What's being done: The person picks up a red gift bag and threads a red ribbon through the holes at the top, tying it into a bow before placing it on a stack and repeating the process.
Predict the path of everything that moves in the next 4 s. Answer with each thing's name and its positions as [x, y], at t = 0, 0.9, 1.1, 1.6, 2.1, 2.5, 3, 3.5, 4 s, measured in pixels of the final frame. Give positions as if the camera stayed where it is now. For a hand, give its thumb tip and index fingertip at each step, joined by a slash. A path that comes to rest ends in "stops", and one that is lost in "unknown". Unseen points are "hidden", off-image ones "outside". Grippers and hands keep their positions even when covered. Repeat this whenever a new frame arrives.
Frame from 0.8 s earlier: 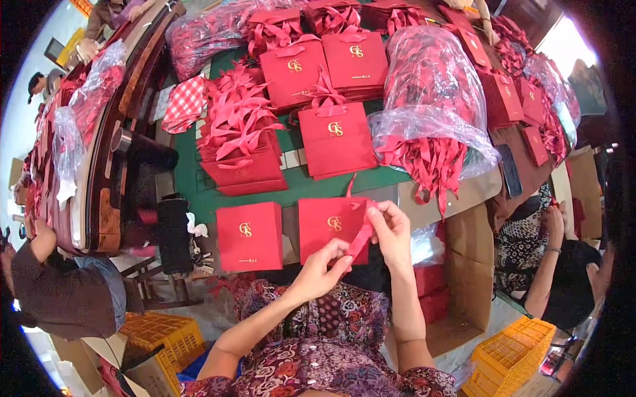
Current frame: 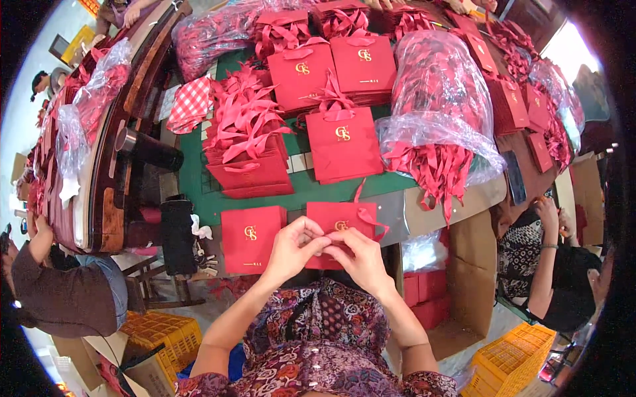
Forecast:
red gift bag with gold logo: [340, 234] [343, 239] [343, 241] [351, 242] [352, 243] [342, 256] stops
red ribbon handle: [368, 220] [372, 223] [369, 221] [367, 217] [370, 220] [365, 239] [358, 263] [345, 231] [351, 239]
left hand: [326, 238]/[320, 232] [320, 226]/[319, 211] [319, 226]/[318, 213] [317, 226]/[318, 218] [322, 229]/[319, 219] [330, 237]/[324, 229] [329, 236]/[326, 230] [331, 216]/[327, 201] [333, 211]/[327, 206]
right hand: [328, 249]/[329, 235] [336, 226]/[340, 219] [334, 226]/[338, 222] [328, 225]/[335, 220] [332, 229]/[335, 225] [337, 225]/[344, 225] [330, 222]/[336, 224] [335, 202]/[335, 199] [359, 203]/[370, 203]

